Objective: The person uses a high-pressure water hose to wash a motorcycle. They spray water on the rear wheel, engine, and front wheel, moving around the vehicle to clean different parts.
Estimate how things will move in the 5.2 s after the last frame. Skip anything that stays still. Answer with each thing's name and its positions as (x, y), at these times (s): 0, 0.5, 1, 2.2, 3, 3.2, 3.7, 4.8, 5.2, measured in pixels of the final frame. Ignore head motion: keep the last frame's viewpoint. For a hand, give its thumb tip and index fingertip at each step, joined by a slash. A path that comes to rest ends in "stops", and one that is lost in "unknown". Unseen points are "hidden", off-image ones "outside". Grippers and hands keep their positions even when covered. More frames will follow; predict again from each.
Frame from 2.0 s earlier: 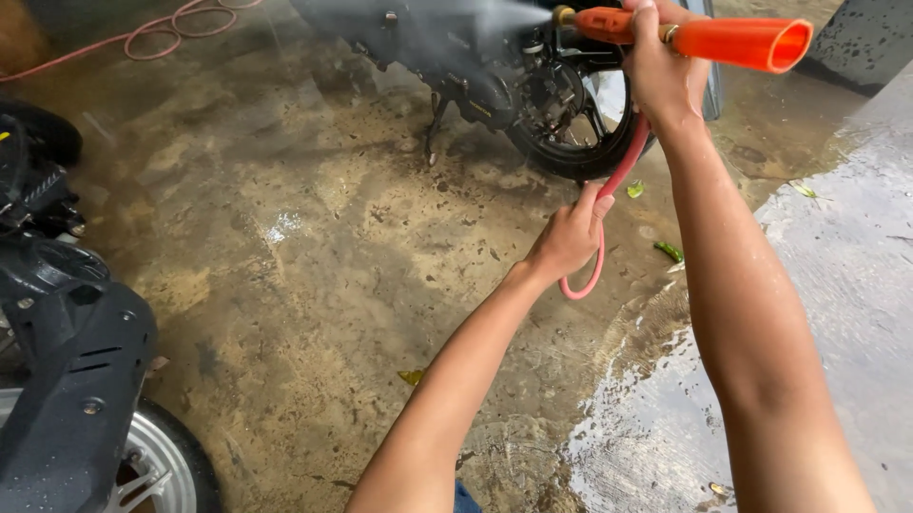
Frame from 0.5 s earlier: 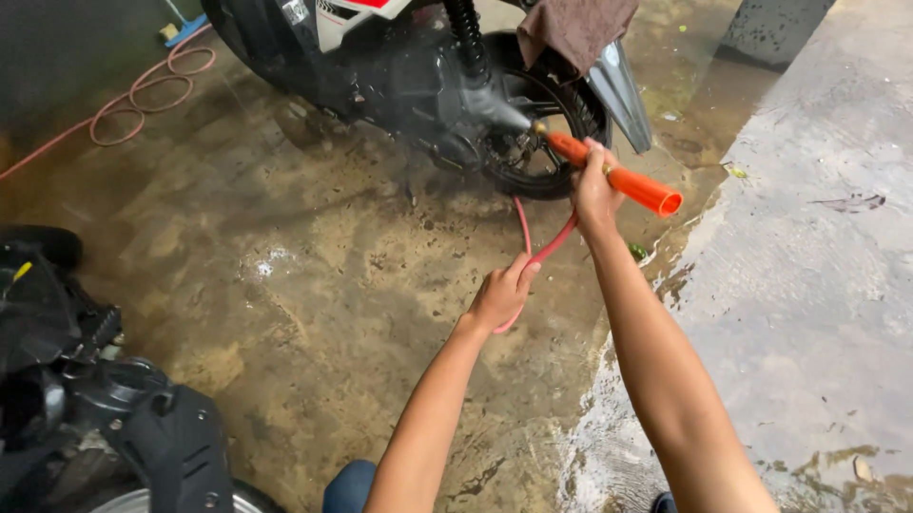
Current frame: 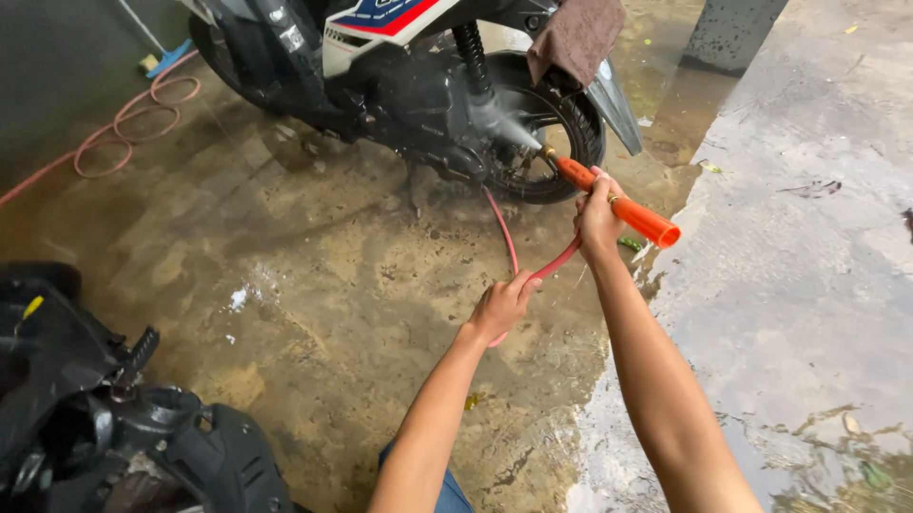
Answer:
orange spray gun: (613, 200) (610, 218) (637, 235) (690, 252) (672, 268) (663, 265) (653, 269) (670, 255) (672, 255)
pink water hose: (531, 279) (527, 297) (559, 310) (592, 319) (583, 331) (579, 332) (570, 331) (579, 318) (582, 314)
left hand: (538, 284)/(537, 285) (540, 298)/(537, 300) (575, 315)/(567, 319) (612, 325)/(603, 328) (601, 337)/(593, 342) (595, 338)/(587, 344) (587, 336)/(578, 342) (596, 320)/(590, 326) (603, 314)/(596, 321)
right hand: (606, 174)/(596, 168) (603, 193)/(593, 187) (629, 210)/(620, 205) (686, 226)/(675, 218) (668, 244)/(662, 238) (659, 242)/(650, 234) (651, 246)/(643, 239) (672, 233)/(662, 223) (669, 233)/(662, 226)

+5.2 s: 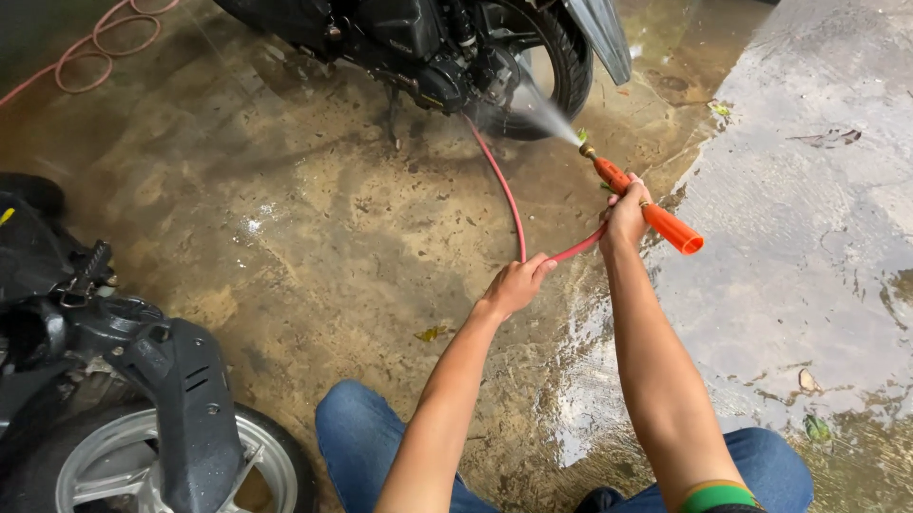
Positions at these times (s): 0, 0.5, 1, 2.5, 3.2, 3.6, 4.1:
orange spray gun: (642, 204) (630, 211) (601, 189) (512, 183) (513, 168) stops
pink water hose: (541, 265) (535, 266) (508, 254) (444, 234) (458, 215) stops
left hand: (554, 266)/(551, 273) (545, 267)/(541, 274) (518, 253)/(517, 261) (445, 231)/(443, 236) (466, 213)/(456, 218) stops
right hand: (639, 180)/(635, 172) (628, 187)/(623, 181) (594, 161)/(591, 155) (508, 165)/(497, 165) (507, 154)/(497, 157) stops

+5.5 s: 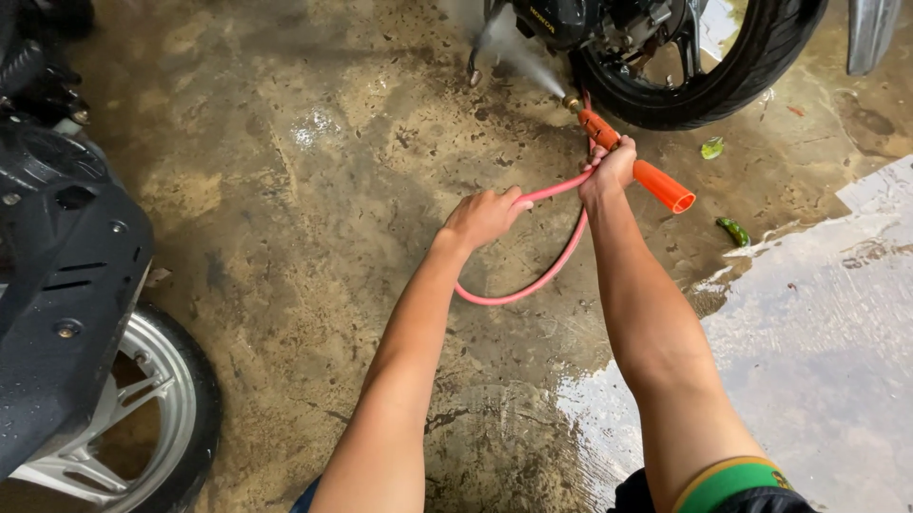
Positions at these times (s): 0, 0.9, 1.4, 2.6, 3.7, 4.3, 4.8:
orange spray gun: (629, 160) (671, 163) (690, 153) (726, 112) (722, 105) (746, 90) (790, 110)
pink water hose: (519, 201) (556, 211) (569, 212) (566, 177) (564, 170) (581, 166) (624, 187)
left hand: (528, 207)/(514, 206) (560, 219)/(547, 215) (576, 223)/(562, 220) (562, 183)/(558, 184) (559, 178)/(553, 178) (583, 172)/(569, 177) (630, 195)/(613, 191)
right hand: (630, 137)/(614, 129) (673, 139)/(655, 134) (690, 127)/(673, 124) (734, 79)/(710, 70) (731, 70)/(704, 63) (758, 53)/(723, 50) (792, 78)/(765, 78)

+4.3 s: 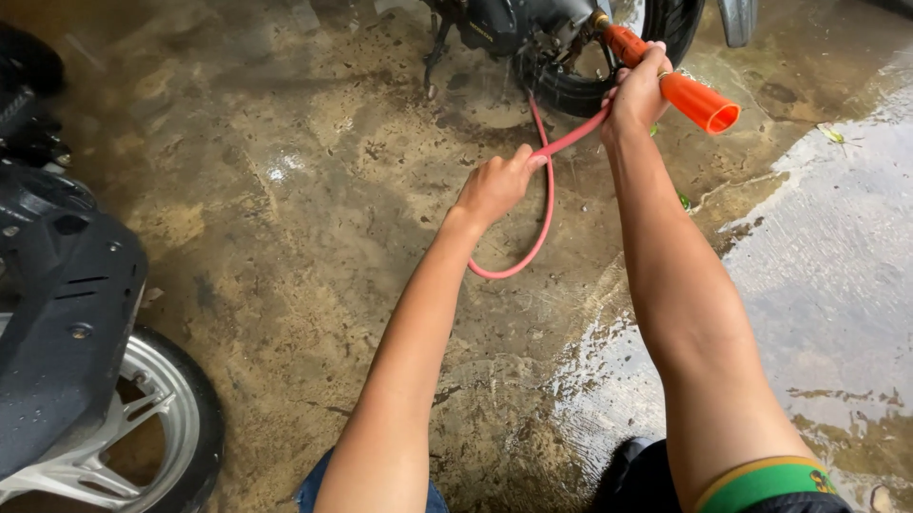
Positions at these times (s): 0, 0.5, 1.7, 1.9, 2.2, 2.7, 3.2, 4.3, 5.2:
orange spray gun: (660, 77) (699, 91) (649, 150) (632, 177) (612, 184) (599, 193) (658, 187) (688, 84) (602, 44)
pink water hose: (536, 157) (576, 172) (522, 211) (501, 223) (480, 232) (467, 247) (526, 242) (572, 175) (534, 156)
left hand: (538, 162)/(527, 168) (581, 177)/(567, 177) (521, 215)/(510, 216) (499, 224)/(492, 221) (477, 237)/(472, 231) (464, 248)/(461, 248) (527, 242)/(515, 246) (584, 175)/(569, 180) (531, 158)/(528, 173)
right hand: (664, 46)/(637, 47) (696, 65)/(676, 67) (651, 120)/(629, 112) (634, 144)/(622, 144) (614, 150)/(603, 150) (597, 161)/(591, 162) (658, 154)/(645, 154) (688, 44)/(674, 48) (593, 9)/(599, 4)

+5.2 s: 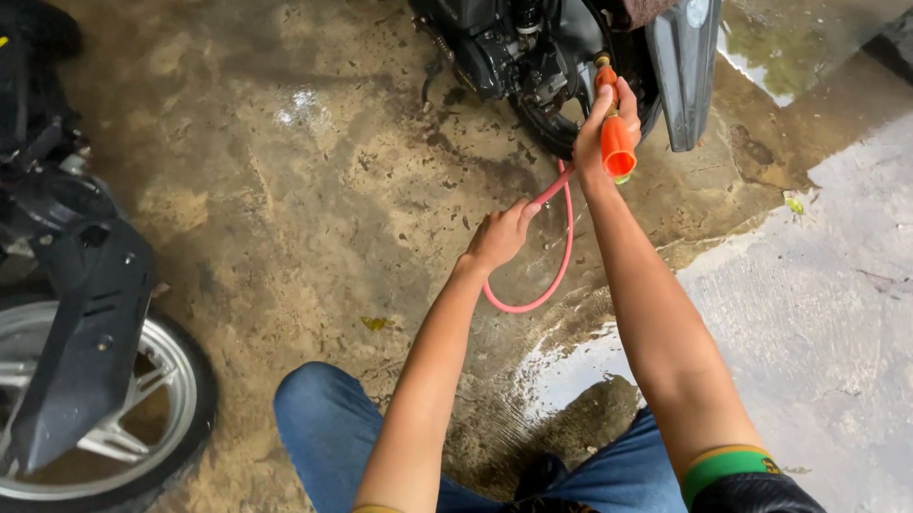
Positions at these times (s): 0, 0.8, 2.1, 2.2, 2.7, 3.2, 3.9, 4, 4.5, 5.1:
orange spray gun: (612, 120) (586, 101) (633, 123) (635, 128) (637, 133) outside outside outside outside outside
pink water hose: (535, 207) (518, 184) (529, 192) (528, 192) (532, 204) (508, 152) outside outside (506, 3) (740, 222)
left hand: (532, 207)/(529, 214) (517, 187)/(518, 201) (525, 196)/(522, 205) (527, 195)/(519, 206) (535, 209)/(527, 213) (507, 166)/(511, 168) (481, 41)/(505, 91) (478, 28)/(501, 78) (542, 76)/(546, 126) (731, 283)/(708, 304)
right hand: (609, 91)/(617, 80) (584, 71)/(593, 57) (629, 93)/(621, 78) (631, 95)/(631, 87) (634, 101)/(631, 94) outside outside outside outside outside

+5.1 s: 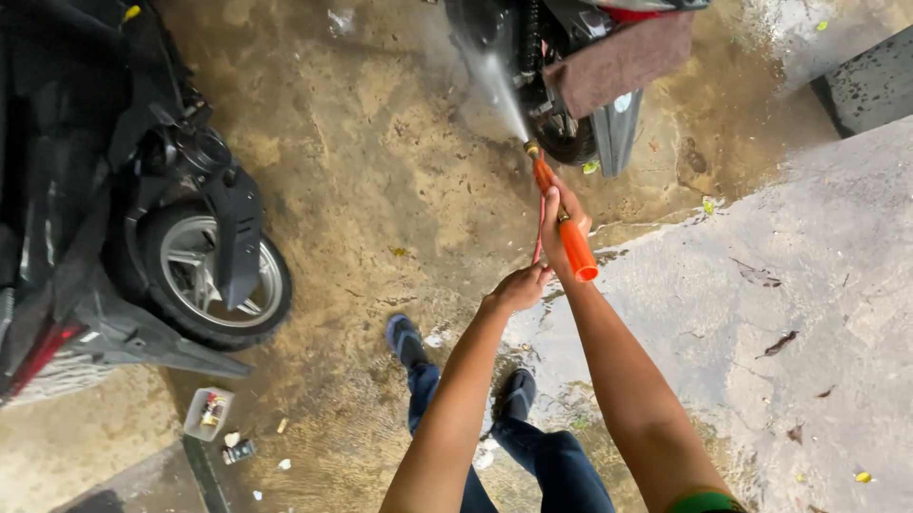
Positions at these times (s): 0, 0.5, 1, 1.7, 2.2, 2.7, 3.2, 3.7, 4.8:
orange spray gun: (562, 215) (639, 264) (773, 220) (869, 121) outside outside outside outside outside
pink water hose: (538, 254) (652, 226) (735, 261) (877, 210) outside outside outside outside (702, 93)
left hand: (548, 270)/(547, 275) (620, 316)/(618, 313) (752, 290)/(740, 285) (899, 233)/(873, 231) outside outside outside outside (668, 76)/(662, 82)
right hand: (554, 189)/(551, 174) (634, 241)/(626, 231) (766, 192)/(754, 182) (858, 104)/(836, 106) outside/(899, 86) outside outside outside outside

